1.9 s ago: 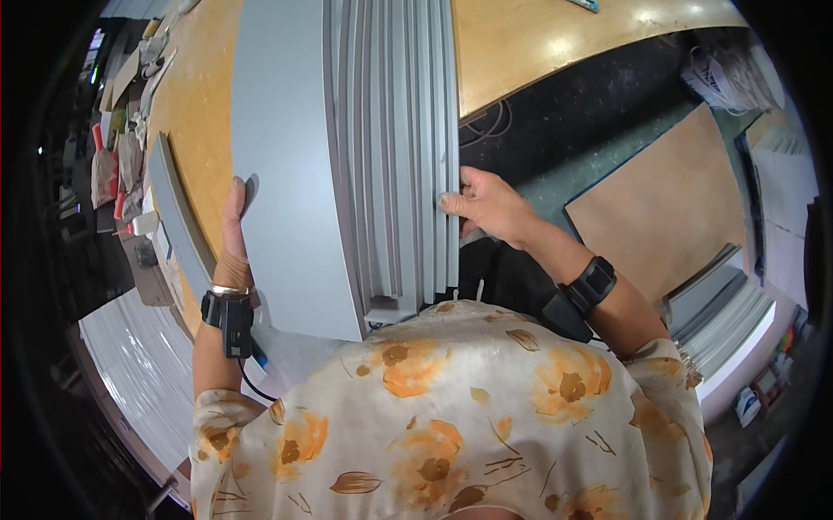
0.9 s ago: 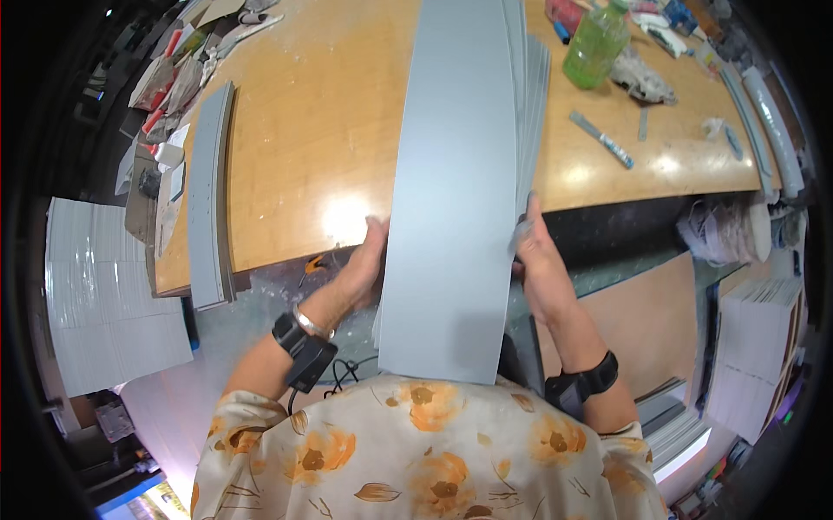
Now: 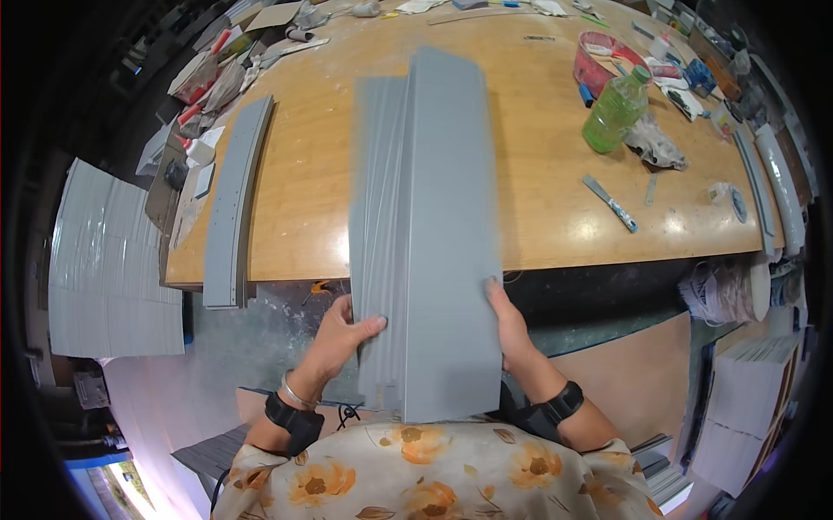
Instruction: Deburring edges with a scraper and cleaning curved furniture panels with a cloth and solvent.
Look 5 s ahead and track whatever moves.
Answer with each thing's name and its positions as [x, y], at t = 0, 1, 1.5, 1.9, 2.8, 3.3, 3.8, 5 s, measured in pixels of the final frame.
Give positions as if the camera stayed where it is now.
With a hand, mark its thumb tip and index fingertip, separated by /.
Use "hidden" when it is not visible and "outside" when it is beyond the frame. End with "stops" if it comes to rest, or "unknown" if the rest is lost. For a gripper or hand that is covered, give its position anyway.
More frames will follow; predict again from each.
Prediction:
stack of grey panels: [429, 234] [463, 226] [464, 227] [482, 219] [489, 219] [494, 218] [495, 218] [453, 205]
left hand: [383, 321]/[371, 301] [393, 326]/[359, 275] [382, 295]/[363, 259] [454, 270]/[431, 234] [441, 264]/[429, 242] [476, 256]/[466, 233] [458, 264]/[453, 243] [471, 306]/[475, 300]
right hand: [489, 279]/[465, 278] [543, 290]/[512, 285] [536, 283]/[512, 279] [536, 289]/[507, 285] [538, 237]/[558, 208] [553, 236]/[555, 204] [558, 236]/[559, 195] [508, 233]/[505, 156]

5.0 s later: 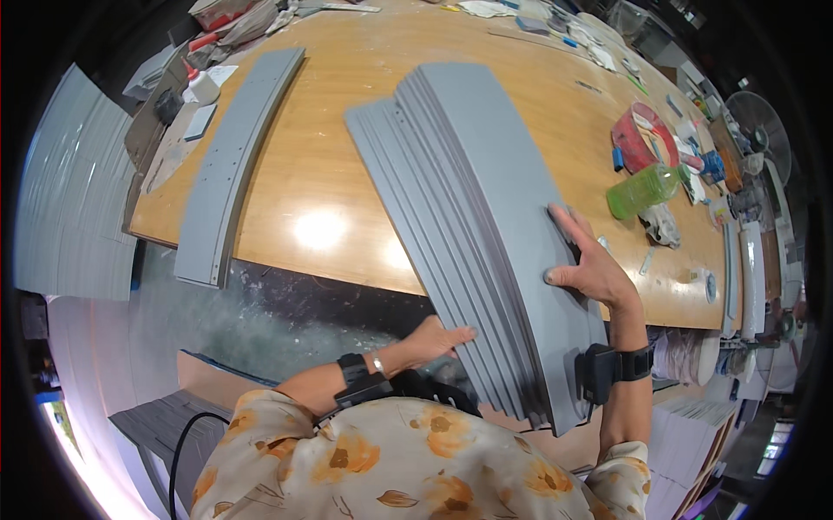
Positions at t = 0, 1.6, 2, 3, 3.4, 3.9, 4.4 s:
stack of grey panels: [484, 234] [440, 210] [481, 247] [445, 228] [438, 213] [452, 222] [474, 215]
left hand: [473, 332]/[472, 324] [339, 101]/[352, 112] [319, 122]/[330, 115] [223, 300]/[217, 286] [236, 347]/[229, 336] [207, 333]/[218, 321] [394, 159]/[378, 136]
right hand: [544, 283]/[554, 207] [562, 252]/[571, 211] [637, 380]/[625, 356] [620, 207]/[591, 201] [590, 151]/[565, 152] [597, 148]/[572, 152] [543, 211]/[570, 181]

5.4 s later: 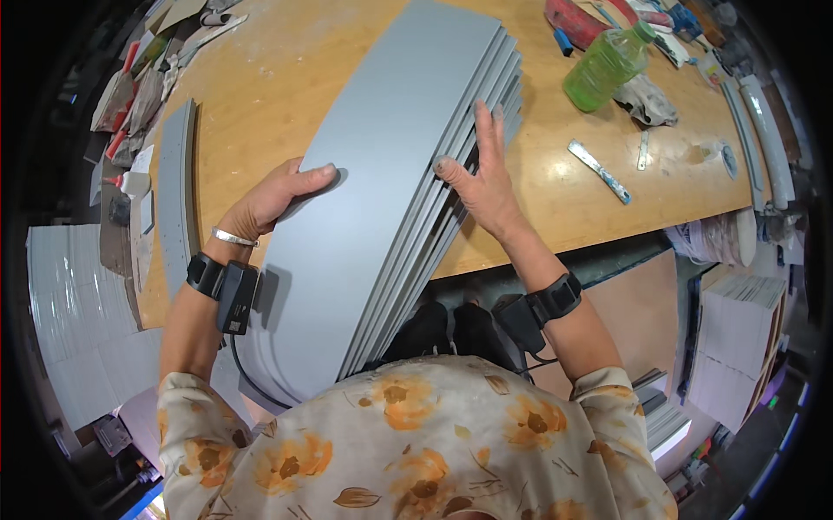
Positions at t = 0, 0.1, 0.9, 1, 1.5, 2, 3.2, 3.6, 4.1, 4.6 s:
stack of grey panels: [377, 201] [380, 201] [382, 192] [380, 191] [379, 190] [384, 183] stops
blue-handled metal scraper: [600, 172] [600, 172] [576, 191] [538, 199] [495, 209] [494, 208] [490, 175] [464, 171] [481, 174] [475, 164]
left hand: [333, 163]/[340, 180] [340, 166]/[346, 179] [320, 163]/[330, 171] [312, 167]/[322, 173] [332, 165]/[338, 143] [330, 165]/[331, 136] [330, 166]/[338, 144] stops
right hand: [430, 165]/[482, 103] [448, 163]/[486, 108] [570, 184]/[569, 166] [540, 188]/[531, 167] [494, 211]/[486, 176] [488, 211]/[488, 180] [500, 193]/[491, 153] [498, 208]/[475, 174] [491, 198]/[485, 156] [500, 212]/[475, 169]

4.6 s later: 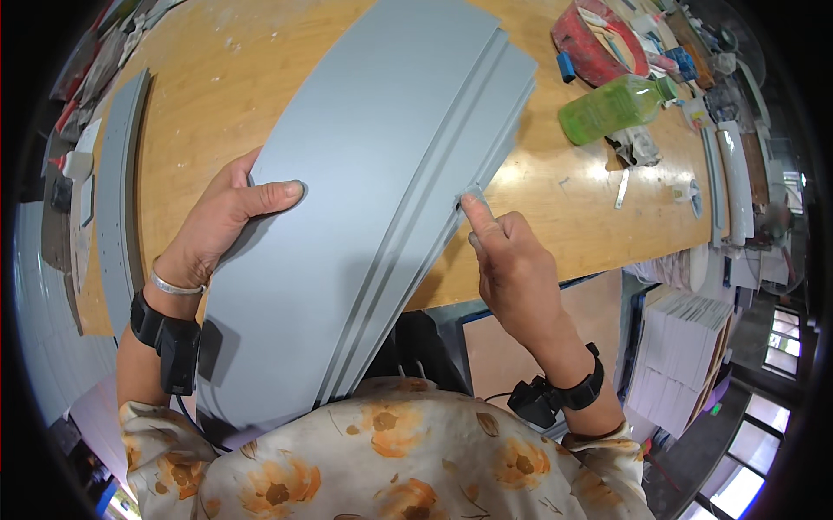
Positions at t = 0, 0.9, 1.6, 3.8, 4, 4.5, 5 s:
blue-handled metal scraper: [475, 201] [487, 218] [466, 188] [529, 219] [518, 207] [445, 189] [463, 167]
left hand: [306, 187]/[311, 152] [306, 187]/[309, 145] [302, 180]/[304, 140] [298, 182]/[298, 144] [295, 179]/[296, 149] stops
right hand: [487, 251]/[469, 203] [487, 235]/[485, 194] [483, 202]/[464, 166] [513, 246]/[504, 204] [516, 220]/[509, 183] [476, 199]/[450, 157] [483, 190]/[457, 150]

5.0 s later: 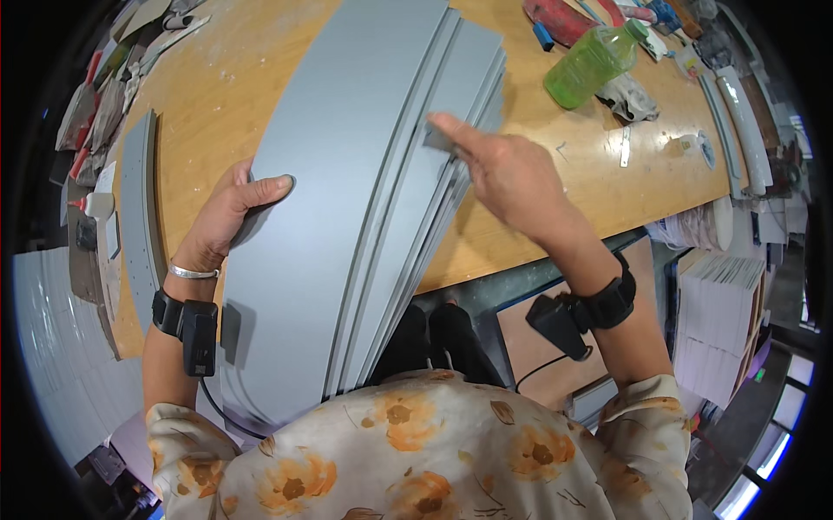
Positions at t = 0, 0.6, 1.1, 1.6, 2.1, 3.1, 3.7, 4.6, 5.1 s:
stack of grey panels: [358, 195] [356, 189] [355, 187] [352, 198] [354, 194] [377, 178] [522, 100] stops
blue-handled metal scraper: [445, 143] [481, 192] [469, 197] [445, 176] [505, 170] [554, 174] stops
green plastic bottle: [592, 65] [592, 65] [592, 65] [592, 65] [592, 65] [592, 65] [592, 65] [622, 89] [615, 90]
grey cloth rag: [629, 99] [629, 99] [629, 99] [629, 99] [629, 99] [630, 88] [681, 119] [691, 153] [676, 154]
left hand: [290, 179]/[290, 156] [280, 182]/[283, 161] [291, 180]/[293, 155] [291, 182]/[294, 151] [290, 182]/[289, 158] [291, 201]/[252, 159] [586, 116]/[543, 34] [600, 99]/[616, 63] [587, 84]/[616, 72]
right hand: [468, 161]/[436, 128] [477, 217]/[474, 171] [476, 216]/[472, 172] [468, 208]/[454, 186] [488, 190]/[489, 145] [586, 95]/[594, 78] [682, 122]/[662, 101] [666, 139]/[651, 125] [651, 141]/[635, 128]

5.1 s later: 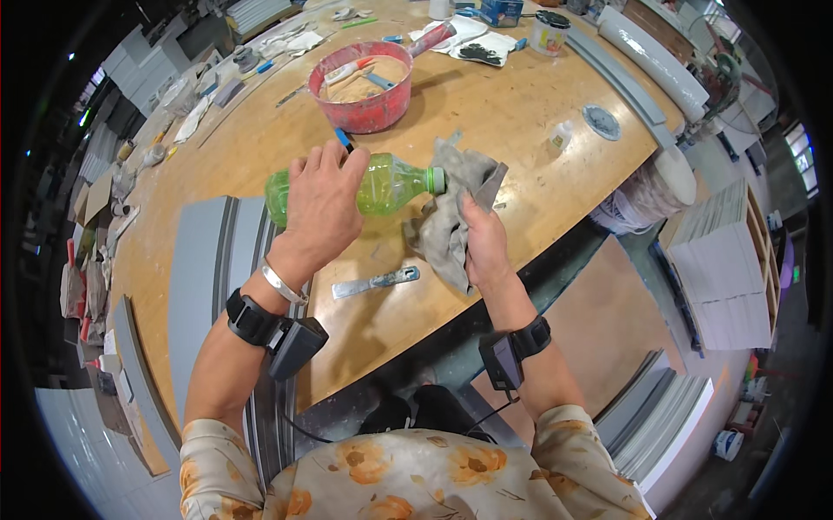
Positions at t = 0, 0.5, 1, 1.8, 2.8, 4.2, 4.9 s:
stack of grey panels: [219, 305] [219, 305] [209, 370] [207, 366] [216, 366] [204, 372] [205, 373]
blue-handled metal scraper: [376, 282] [376, 282] [376, 282] [376, 282] [334, 320] [288, 347] [312, 355]
grey cloth rag: [456, 208] [417, 221] [236, 304] [412, 207] [401, 228] stops
left hand: [343, 194]/[362, 161] [355, 194]/[335, 152] [195, 318]/[172, 299] [199, 316]/[175, 300] [199, 356]/[190, 323] [199, 358]/[199, 326] [200, 356]/[200, 326]
right hand: [463, 190]/[444, 186] [434, 205]/[418, 203] [295, 328]/[259, 304] [465, 219]/[482, 183] [332, 330]/[322, 306] [289, 361]/[276, 331] [298, 351]/[298, 323]

